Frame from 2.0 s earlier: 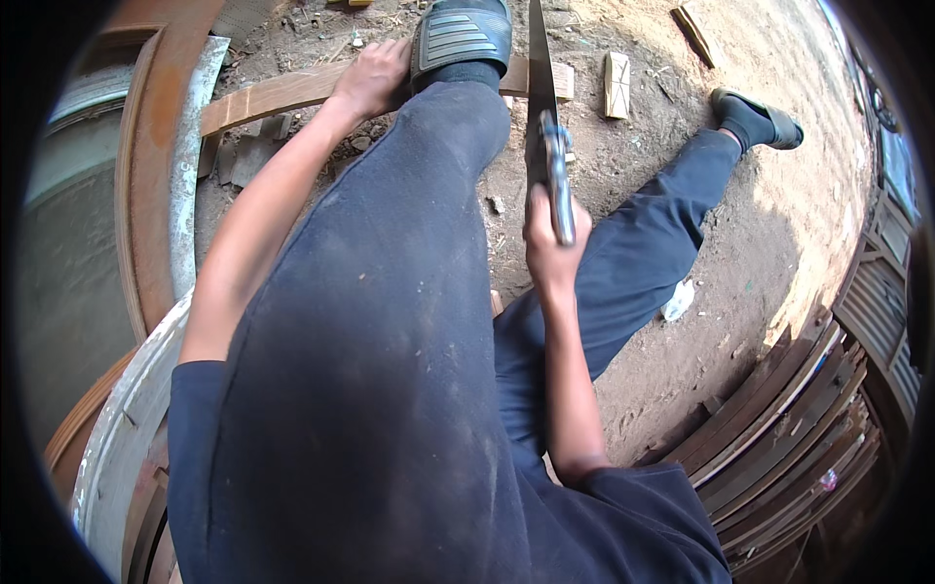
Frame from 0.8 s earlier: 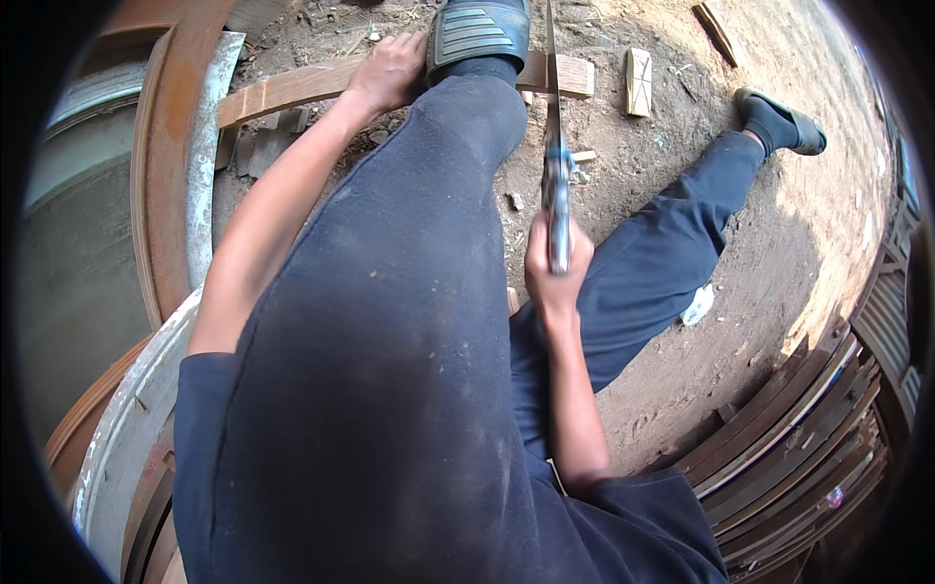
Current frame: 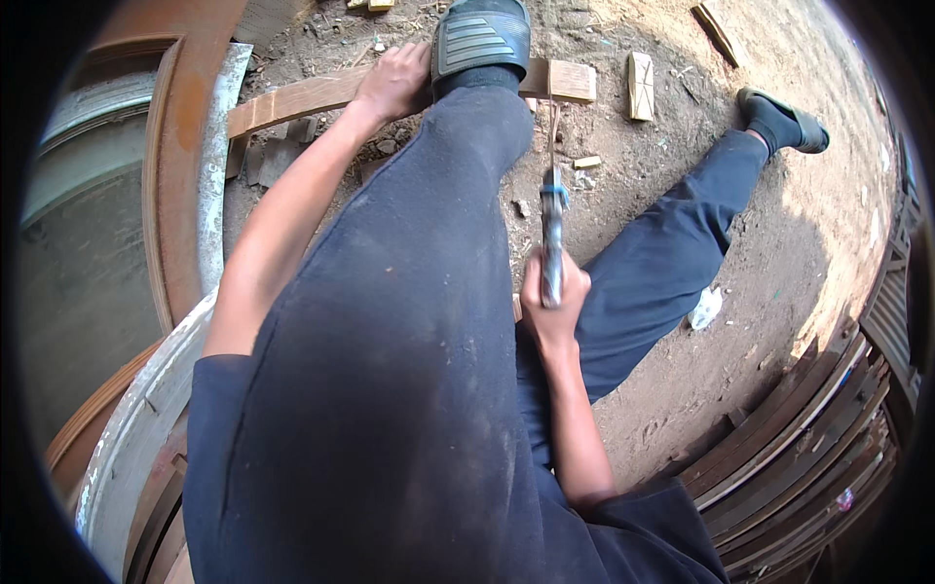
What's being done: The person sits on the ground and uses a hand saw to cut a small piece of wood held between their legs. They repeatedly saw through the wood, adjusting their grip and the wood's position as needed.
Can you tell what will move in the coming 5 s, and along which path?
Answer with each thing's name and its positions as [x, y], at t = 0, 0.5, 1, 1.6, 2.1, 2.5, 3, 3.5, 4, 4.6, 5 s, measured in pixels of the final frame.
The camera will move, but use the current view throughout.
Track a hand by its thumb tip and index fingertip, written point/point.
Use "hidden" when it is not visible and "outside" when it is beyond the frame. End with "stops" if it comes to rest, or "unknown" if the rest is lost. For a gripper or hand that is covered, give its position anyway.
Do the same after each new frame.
hand saw with blue tie on handle: [551, 153] [554, 95] [566, 69] [560, 158] [566, 88] [565, 91] [571, 78] [556, 153] [584, 111] [574, 242] [638, 168]
right hand: [536, 255]/[534, 261] [532, 185]/[533, 196] [563, 141]/[558, 169] [547, 253]/[540, 260] [560, 168]/[554, 191] [556, 174]/[554, 195] [563, 156]/[559, 182] [547, 256]/[543, 266] [589, 196]/[588, 219] [558, 353]/[554, 368] [623, 274]/[618, 295]

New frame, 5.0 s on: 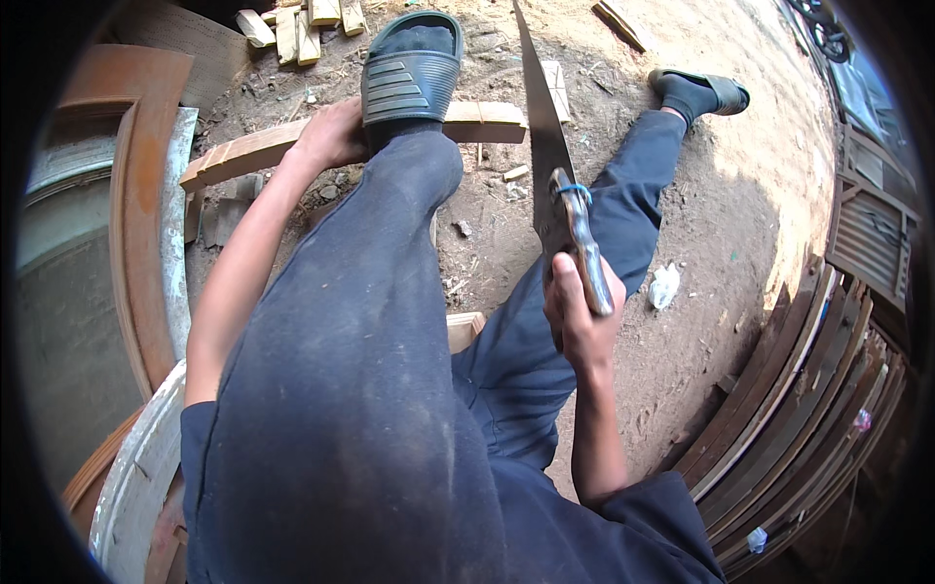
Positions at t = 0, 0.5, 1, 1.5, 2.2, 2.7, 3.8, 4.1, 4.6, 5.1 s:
hand saw with blue tie on handle: [551, 161] [496, 127] [496, 124] [550, 298] [502, 103] [499, 122] [509, 151] [503, 145] [492, 106] [495, 112]
left hand: [374, 135]/[372, 112] [379, 137]/[377, 118] [378, 135]/[377, 118] [377, 138]/[375, 119] [358, 158]/[371, 117] [361, 120]/[340, 133] [364, 141]/[334, 114] [359, 129]/[341, 115] [353, 99]/[340, 120] [357, 97]/[342, 125]
right hand: [558, 258]/[560, 281] [517, 196]/[516, 223] [513, 194]/[513, 223] [568, 423]/[567, 433] [525, 169]/[533, 190] [514, 206]/[520, 226] [526, 253]/[528, 268] [517, 238]/[520, 256] [503, 184]/[508, 205] [513, 192]/[517, 213]

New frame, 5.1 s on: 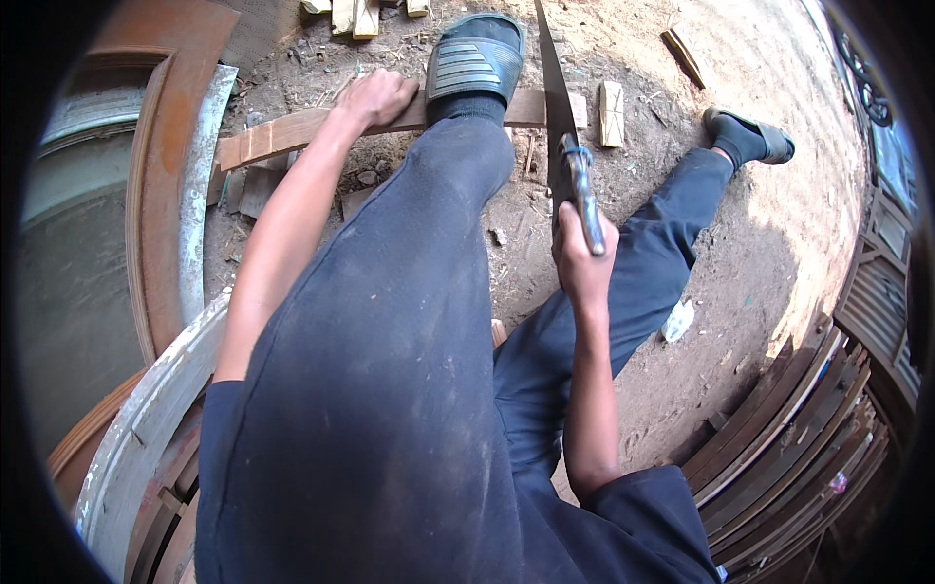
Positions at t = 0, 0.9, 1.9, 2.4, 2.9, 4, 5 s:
hand saw with blue tie on handle: [561, 131] [569, 163] [581, 181] [563, 169] [557, 172] [625, 303] [573, 159]
long wooden beam with cut marks: [397, 114] [399, 105] [405, 166] [408, 168] [406, 167] [404, 152] [407, 176]
left hand: [414, 82]/[393, 107] [413, 76]/[396, 93] [414, 174]/[387, 142] [417, 178]/[390, 151] [419, 172]/[390, 147] [422, 149]/[396, 140] [407, 193]/[392, 153]
right hand: [564, 217]/[564, 239] [569, 252]/[569, 272] [576, 291]/[574, 305] [564, 272]/[566, 288] [558, 274]/[561, 289] [596, 426]/[589, 426] [574, 264]/[578, 280]

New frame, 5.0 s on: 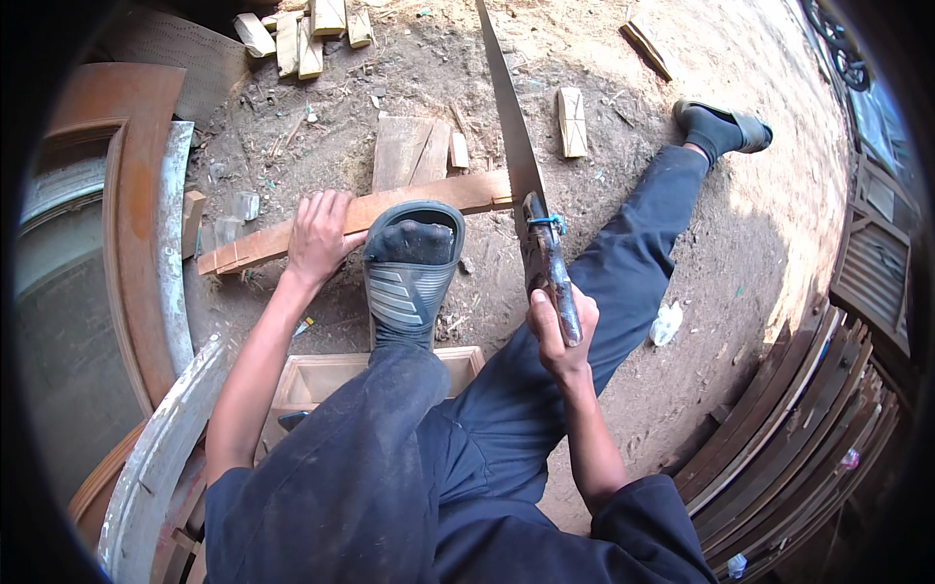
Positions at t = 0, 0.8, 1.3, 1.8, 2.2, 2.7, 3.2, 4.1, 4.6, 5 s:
hand saw with blue tie on handle: [524, 182] [503, 193] [490, 181] [520, 335] [550, 311] [512, 162] [496, 156] [618, 246] [503, 121] [498, 122]
long wooden beam with cut marks: [365, 216] [364, 206] [358, 229] [358, 220] [361, 213] [359, 222] [355, 217] [354, 204] [349, 197] [352, 196]
left hand: [368, 233]/[347, 195] [371, 212]/[346, 185] [365, 197]/[340, 224] [373, 189]/[341, 215] [366, 183]/[346, 214] [376, 188]/[345, 218] [373, 185]/[346, 212] [346, 173]/[339, 175] [357, 155]/[331, 185] [362, 151]/[335, 191]
right hand: [535, 294]/[541, 309] [520, 302]/[527, 313] [500, 275]/[503, 297] [534, 440]/[535, 451] [544, 428]/[544, 431] [531, 247]/[534, 267] [509, 230]/[514, 253] [605, 362]/[598, 372] [519, 178]/[524, 201] [516, 179]/[521, 203]

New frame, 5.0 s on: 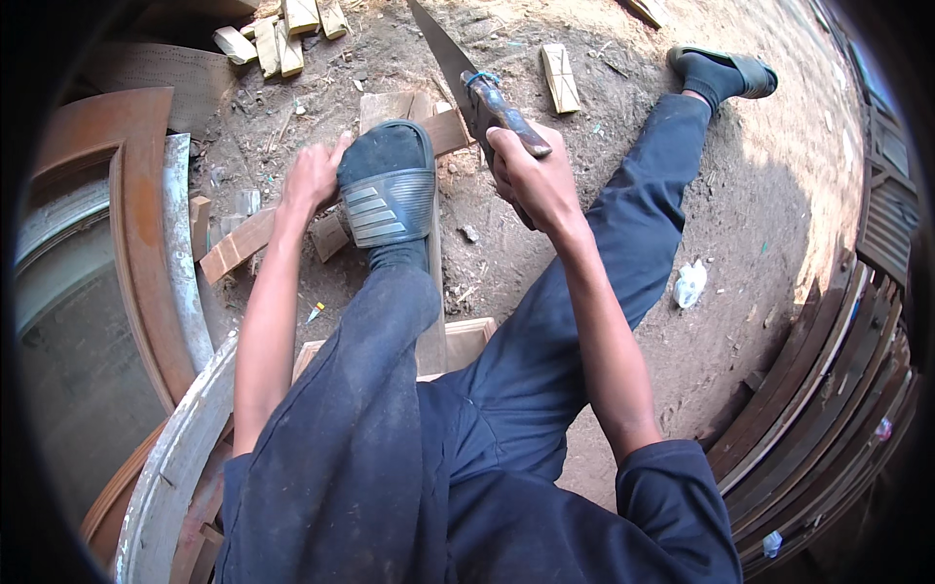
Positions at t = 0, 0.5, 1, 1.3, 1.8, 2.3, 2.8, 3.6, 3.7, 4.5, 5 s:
hand saw with blue tie on handle: [465, 80] [473, 118] [611, 275] [505, 71] [455, 70] [508, 244] [520, 152] [445, 100] [443, 93] [521, 218] [505, 188]
long wooden beam with cut marks: [346, 180] [349, 180] [352, 174] [351, 170] [344, 180] [347, 172] [348, 170] [350, 165] [347, 162] [341, 152] [358, 175]
left hand: [350, 135]/[330, 178] [351, 135]/[331, 176] [345, 131]/[329, 163] [345, 135]/[327, 164] [348, 138]/[330, 174] [348, 128]/[329, 157] [345, 129]/[327, 161] [342, 130]/[325, 160] [341, 123]/[325, 152] [323, 124]/[321, 135] [347, 159]/[345, 147]
right hand: [492, 133]/[501, 157] [502, 210]/[509, 231] [618, 420]/[606, 416] [523, 146]/[528, 163] [485, 124]/[494, 142] [524, 351]/[528, 359] [521, 269]/[532, 272] [457, 198]/[472, 208] [457, 196]/[473, 208] [551, 321]/[557, 324] [546, 294]/[551, 296]

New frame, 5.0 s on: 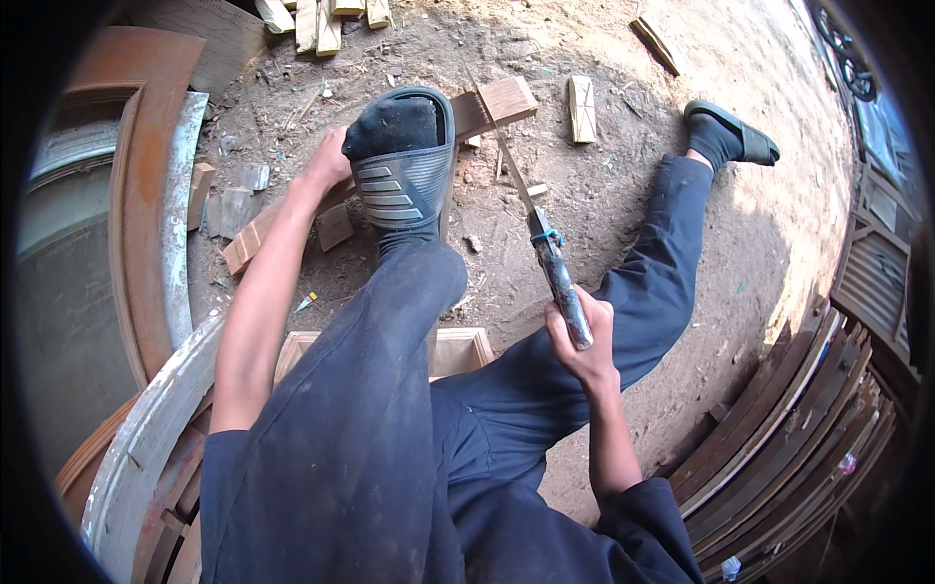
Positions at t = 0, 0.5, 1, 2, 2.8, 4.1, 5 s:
hand saw with blue tie on handle: [529, 204] [543, 220] [548, 258] [532, 235] [522, 271] [535, 229] [540, 215]
long wooden beam with cut marks: [373, 168] [375, 174] [368, 162] [368, 141] [371, 133] [387, 106] [385, 107]
left hand: [366, 150]/[364, 138] [364, 159]/[365, 150] [370, 146]/[376, 121] [332, 134]/[327, 139] [337, 129]/[322, 122] [452, 118]/[476, 84] [474, 114]/[480, 87]
right hand: [554, 309]/[558, 311] [573, 329]/[576, 328] [557, 363]/[559, 371] [536, 342]/[541, 353] [513, 361]/[517, 369] [534, 327]/[530, 337] [534, 315]/[537, 330]

